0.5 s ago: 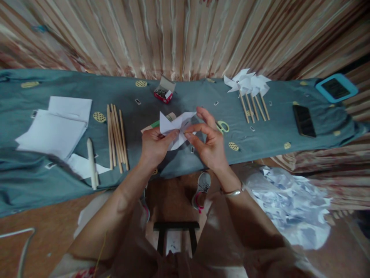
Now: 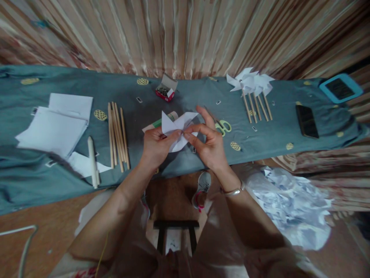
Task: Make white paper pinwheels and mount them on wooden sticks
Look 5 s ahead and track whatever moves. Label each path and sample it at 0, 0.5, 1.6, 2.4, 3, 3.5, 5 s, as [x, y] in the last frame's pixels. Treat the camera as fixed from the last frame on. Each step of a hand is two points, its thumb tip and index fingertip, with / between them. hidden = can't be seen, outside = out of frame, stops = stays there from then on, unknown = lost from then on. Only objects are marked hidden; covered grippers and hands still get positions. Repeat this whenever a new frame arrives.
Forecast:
white paper pinwheel: [179, 130] [179, 131] [179, 134] [182, 134] [183, 135] [184, 135] [203, 127]
small metal thumbtack: [183, 132] [183, 132] [184, 134] hidden hidden hidden [204, 128]
left hand: [183, 132]/[180, 131] [184, 132]/[180, 132] [185, 135]/[181, 133] [187, 137]/[182, 134] [186, 138]/[181, 135] [184, 136]/[182, 134] [174, 143]/[176, 138]
right hand: [185, 134]/[185, 135] [185, 135]/[185, 135] [184, 136]/[185, 136] [188, 138]/[205, 104] [186, 137]/[194, 113] [186, 135]/[193, 116] [204, 130]/[212, 115]

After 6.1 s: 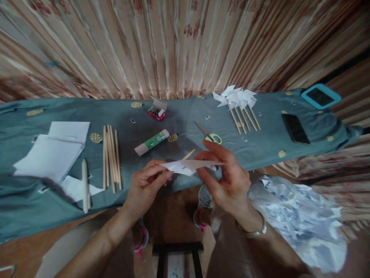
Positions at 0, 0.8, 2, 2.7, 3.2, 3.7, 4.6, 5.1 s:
white paper pinwheel: [188, 166] [189, 168] [189, 153] [172, 172] [167, 176] stops
wooden stick: [180, 164] [182, 164] hidden [163, 212] [165, 220] [167, 224] [169, 221] [170, 220]
small metal thumbtack: hidden hidden [189, 153] [174, 172] [168, 176] [169, 176] hidden hidden
left hand: [173, 172]/[171, 182] [172, 176]/[174, 182] [175, 179]/[179, 174] [170, 201]/[169, 193] [170, 207]/[169, 198] [172, 208]/[170, 202] stops
right hand: [200, 167]/[201, 143] [201, 171]/[206, 146] [190, 155]/[193, 144] [173, 176]/[173, 162] [170, 178]/[170, 171] [166, 182]/[167, 172] [171, 176]/[171, 171] [168, 179]/[171, 171]

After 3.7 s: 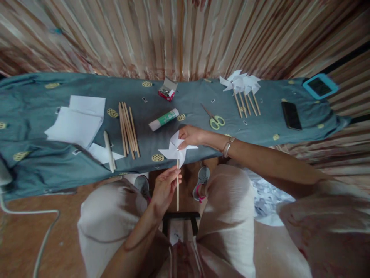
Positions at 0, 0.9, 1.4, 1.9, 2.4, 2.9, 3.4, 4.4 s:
white paper pinwheel: [177, 149] [177, 149] [178, 148] [177, 148] [178, 142] [185, 111] [185, 110] [181, 107]
wooden stick: [178, 182] [179, 181] [180, 181] [178, 182] [176, 177] [180, 147] [179, 143] [177, 140]
small metal thumbtack: [178, 149] hidden hidden hidden [178, 142] [185, 111] [185, 110] [181, 107]
left hand: [182, 170]/[179, 168] [183, 170]/[179, 168] [184, 171]/[180, 168] [182, 170]/[179, 167] [181, 165]/[177, 162] [187, 136]/[182, 134] [186, 134]/[180, 132] [184, 129]/[178, 129]
right hand: [176, 153]/[177, 145] [179, 150]/[180, 145] [177, 151]/[180, 145] [176, 152]/[179, 143] [181, 143]/[180, 138] [199, 119]/[194, 114] [193, 117]/[191, 113] [185, 119]/[184, 115]

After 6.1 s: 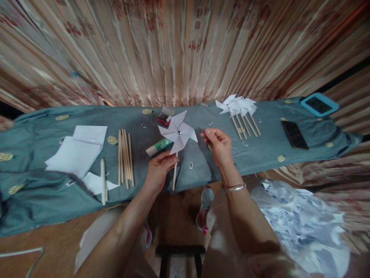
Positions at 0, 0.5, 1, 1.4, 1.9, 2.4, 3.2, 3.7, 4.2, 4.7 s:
white paper pinwheel: [179, 132] [182, 133] [180, 132] [180, 131] [188, 137] [191, 137] [190, 139] [185, 148] [183, 149] [180, 147]
wooden stick: [176, 164] [177, 164] [175, 163] [176, 163] [177, 168] [179, 158] [176, 148] stops
small metal thumbtack: [179, 132] [183, 133] [181, 132] [181, 131] [190, 138] [191, 137] [191, 140] stops
left hand: [181, 158]/[175, 154] [183, 159]/[177, 154] [181, 156]/[175, 151] [181, 156]/[175, 152] [185, 161]/[181, 156] [185, 156]/[182, 154] [184, 155]/[177, 140] [186, 154]/[182, 148] [184, 152]/[181, 147] [181, 149]/[177, 145]
right hand: [205, 130]/[204, 134] [196, 135]/[196, 138] [191, 138]/[193, 142] [191, 139]/[192, 143] [190, 139]/[192, 139] [191, 137]/[191, 138] [191, 140]/[191, 138] [184, 153]/[183, 142] [183, 152]/[182, 147] [192, 143]/[194, 142]

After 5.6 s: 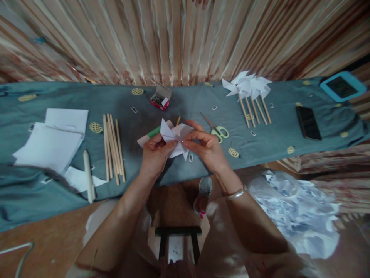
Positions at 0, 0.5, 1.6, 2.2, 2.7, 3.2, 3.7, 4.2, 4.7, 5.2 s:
white paper pinwheel: [177, 140] [178, 137] [177, 143] [176, 144] [177, 143] [174, 138] [175, 140] [177, 143] [179, 147] [179, 148]
small metal thumbtack: [181, 141] [196, 133] hidden hidden hidden hidden hidden hidden hidden hidden
right hand: [181, 143]/[185, 143] [199, 137]/[199, 135] [178, 142]/[182, 142] [179, 143]/[182, 143] [179, 143]/[183, 144] [198, 128]/[197, 129] [186, 139]/[184, 137] [183, 148]/[185, 142] [183, 152]/[185, 147] [184, 148]/[185, 146]

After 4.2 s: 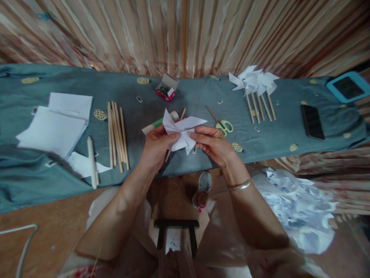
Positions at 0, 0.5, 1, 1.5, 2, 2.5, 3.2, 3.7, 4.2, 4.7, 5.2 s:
white paper pinwheel: [183, 132] [184, 136] [185, 137] [185, 138] [185, 141] [186, 143] [186, 145] [186, 145] [186, 140] [179, 131] [178, 129]
left hand: [184, 135]/[179, 126] [184, 138]/[179, 127] [185, 139]/[179, 129] [185, 140]/[181, 130] [188, 143]/[183, 132] [189, 145]/[184, 134] [190, 147]/[185, 136] [190, 147]/[185, 136] [185, 141]/[180, 132] [179, 134]/[175, 127] [180, 131]/[174, 125]
right hand: [189, 136]/[191, 131] [188, 141]/[190, 136] [189, 137]/[190, 136] [187, 140]/[189, 139] [187, 144]/[187, 141] [187, 149]/[189, 146] [186, 150]/[190, 149] [185, 149]/[190, 149] [192, 142]/[191, 141] [191, 143]/[191, 147] [187, 135]/[188, 136]

